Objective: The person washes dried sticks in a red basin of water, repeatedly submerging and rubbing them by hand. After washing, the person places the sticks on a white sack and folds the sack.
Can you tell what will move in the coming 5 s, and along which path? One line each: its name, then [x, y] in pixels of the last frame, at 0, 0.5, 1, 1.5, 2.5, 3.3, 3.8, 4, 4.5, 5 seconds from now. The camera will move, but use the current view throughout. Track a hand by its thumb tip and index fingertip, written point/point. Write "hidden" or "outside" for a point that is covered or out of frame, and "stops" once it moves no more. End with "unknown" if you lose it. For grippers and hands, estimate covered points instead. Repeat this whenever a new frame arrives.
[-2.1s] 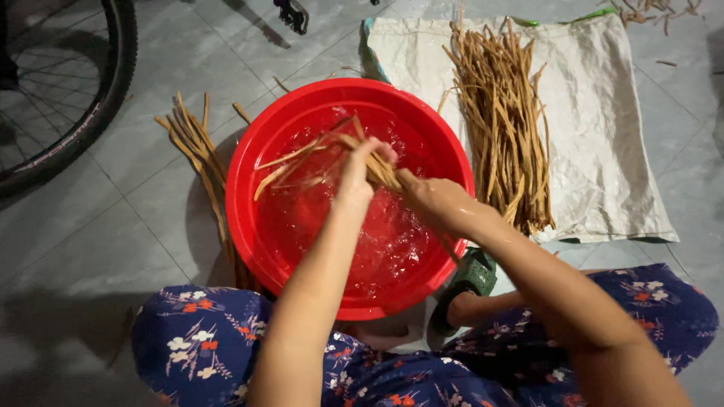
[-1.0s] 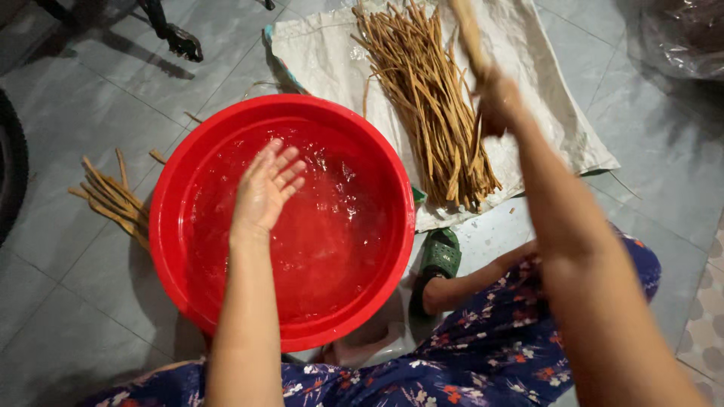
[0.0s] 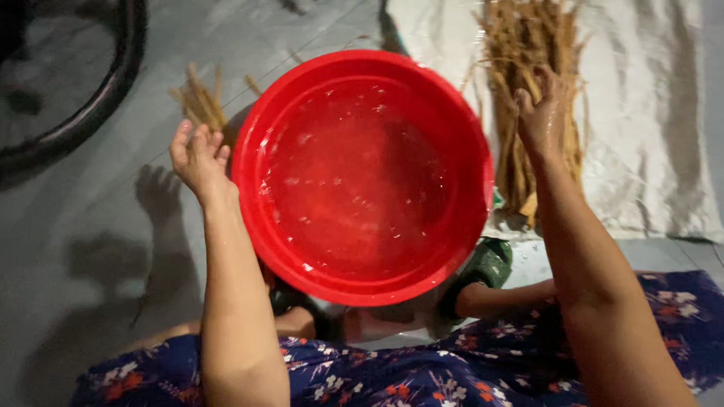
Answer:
bundle of dried tan sticks: [206, 111] [206, 111] [226, 148] [189, 172] [369, 117] [410, 119] [382, 128] [378, 134] [387, 127] [386, 120]
single dried tan stick: [252, 84] [252, 84] [252, 84] [252, 84] [252, 84] [252, 84] [255, 73] [227, 108] [156, 117] [330, 155]
left hand: [203, 135]/[192, 126] [242, 232]/[220, 232] [297, 236]/[285, 233] [221, 204]/[221, 208] [385, 185]/[383, 184] [245, 119]/[242, 118] [285, 119]/[281, 107] [251, 144]/[244, 139] [133, 82]/[123, 69] [358, 189]/[356, 179]
right hand: [519, 93]/[537, 70] [394, 122]/[393, 102] [369, 164]/[366, 153] [372, 168]/[367, 161] [383, 175]/[380, 180] [410, 173]/[411, 179] [398, 181]/[401, 185] [398, 186]/[401, 188] [393, 199]/[396, 198] [401, 203]/[405, 185]

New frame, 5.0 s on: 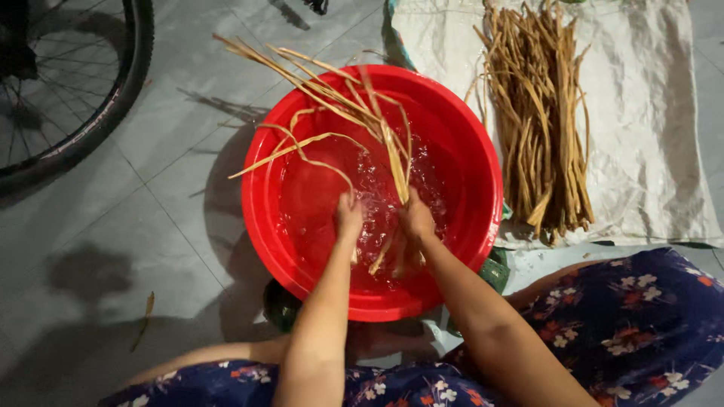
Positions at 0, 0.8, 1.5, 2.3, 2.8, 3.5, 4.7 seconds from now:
bundle of dried tan sticks: [379, 130] [376, 145] [343, 138] [377, 161] [387, 155] [442, 162] [398, 183]
left hand: [358, 199]/[355, 190] [392, 188]/[390, 192] [353, 177]/[367, 170] [390, 214]/[392, 230] [391, 214]/[392, 222] [425, 251]/[418, 247] [372, 253]/[366, 246]
right hand: [400, 209]/[403, 192] [381, 183]/[374, 187] [359, 181]/[359, 167] [372, 185]/[367, 196] [386, 135]/[373, 140] [447, 97]/[434, 103] [384, 139]/[382, 150]

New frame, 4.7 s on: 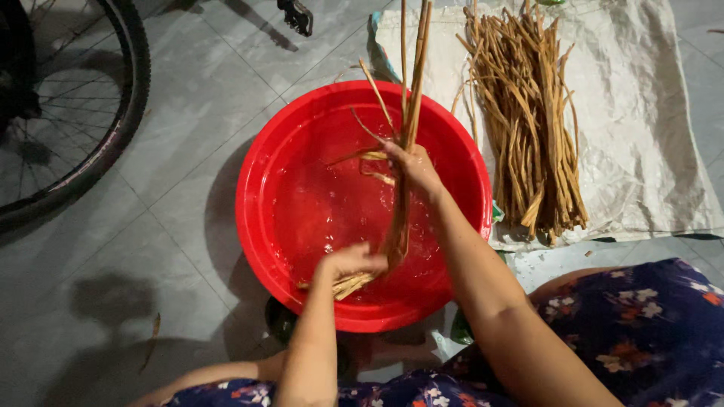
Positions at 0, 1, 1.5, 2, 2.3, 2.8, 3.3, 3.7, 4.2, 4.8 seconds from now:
bundle of dried tan sticks: [404, 187] [376, 223] [378, 226] [377, 229] [406, 211] [399, 214] [318, 206] [350, 175] [361, 160] [356, 136]
left hand: [381, 258]/[375, 250] [344, 168]/[371, 163] [344, 171]/[360, 171] [373, 183]/[384, 196] [409, 199]/[412, 212] [405, 195]/[412, 211] [281, 161]/[290, 153] [332, 172]/[359, 160] [376, 169]/[375, 154] [344, 168]/[350, 153]
right hand: [386, 143]/[386, 154] [348, 163]/[354, 134] [353, 168]/[349, 156] [364, 164]/[357, 169] [408, 115]/[393, 125] [434, 89]/[414, 104] [320, 212]/[316, 196] [346, 162]/[336, 170] [365, 152]/[362, 143] [358, 174]/[352, 174]

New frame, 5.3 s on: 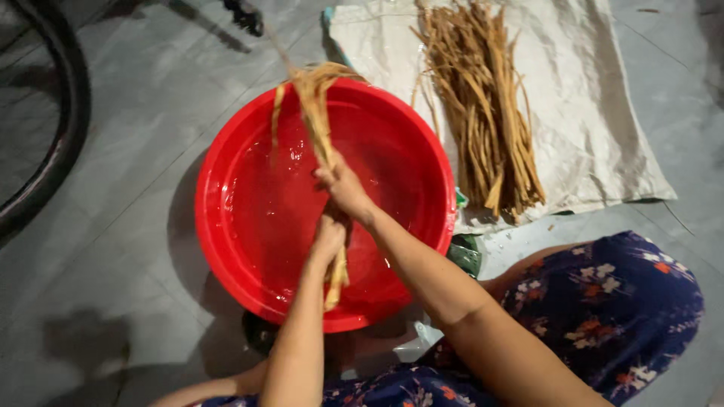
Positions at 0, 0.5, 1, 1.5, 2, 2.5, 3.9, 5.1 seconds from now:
bundle of dried tan sticks: [325, 153] [344, 149] [341, 147] [333, 126] [297, 135] [303, 139] [320, 139] [293, 155]
left hand: [351, 215]/[347, 210] [351, 210]/[348, 203] [359, 205]/[357, 199] [345, 192]/[350, 189] [313, 192]/[319, 187] [322, 217]/[316, 210] [275, 191]/[248, 188] [316, 178]/[341, 179]
right hand: [320, 165]/[319, 158] [334, 151]/[332, 150] [340, 133]/[331, 146] [341, 132]/[329, 149] [324, 167]/[312, 163] [339, 197]/[341, 192] [358, 216]/[357, 220] [325, 193]/[318, 184]

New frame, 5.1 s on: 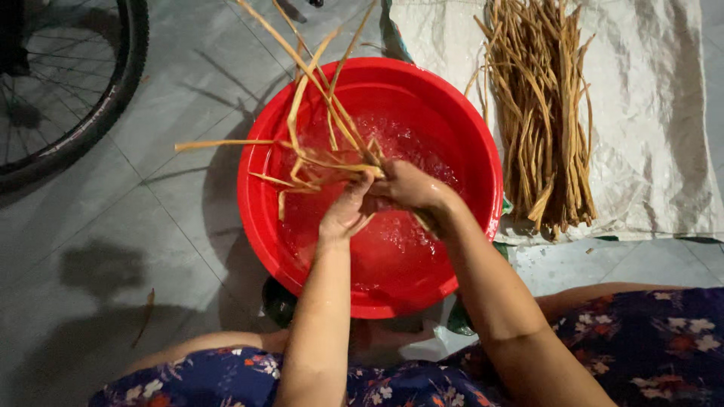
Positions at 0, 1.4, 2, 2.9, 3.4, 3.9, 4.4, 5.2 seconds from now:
bundle of dried tan sticks: [345, 141] [329, 164] [375, 125] [458, 106] [476, 8] outside [543, 103] hidden
left hand: [364, 168]/[387, 173] [316, 147]/[323, 145] [333, 183]/[326, 195] [332, 77]/[335, 78] [313, 99]/[331, 116] [337, 113]/[342, 113] [336, 122]/[339, 122] [265, 183]/[259, 166]
right hand: [369, 184]/[363, 175] [397, 222]/[403, 208] [400, 201]/[399, 197] [597, 98]/[577, 123] [699, 84]/[700, 72] [717, 68]/outside [533, 169]/[555, 155] [484, 152]/[493, 135]

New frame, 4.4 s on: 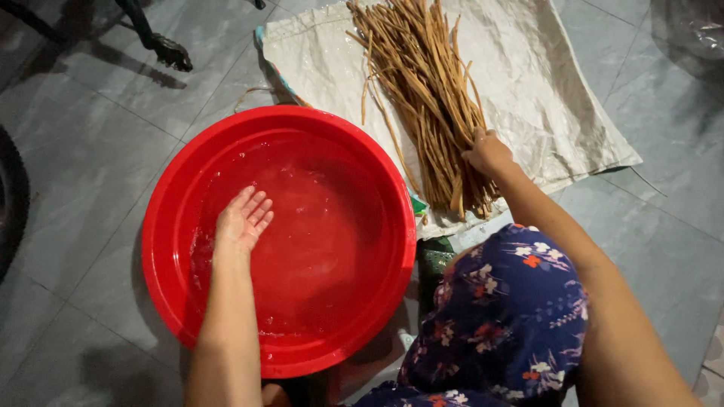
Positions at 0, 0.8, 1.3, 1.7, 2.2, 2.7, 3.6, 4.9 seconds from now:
red plastic basin: [278, 241] [299, 258] [304, 265] [259, 269] [152, 316] [143, 324] [147, 233] [147, 233]
white woven sack with green print: [447, 107] [447, 107] [447, 107] [447, 107] [447, 107] [447, 107] [495, 124] [477, 97]
left hand: [245, 192]/[251, 187] [188, 291]/[178, 272] [217, 335]/[200, 323] [177, 345]/[159, 335] [63, 403]/[24, 402] outside [311, 204]/[306, 175] [453, 145]/[481, 128]
right hand: [463, 157]/[477, 135] [403, 169]/[407, 145] [418, 182]/[408, 163] [378, 178]/[368, 157] [277, 229]/[269, 204] [308, 237]/[318, 198] [425, 214]/[416, 208] [537, 177]/[541, 172]

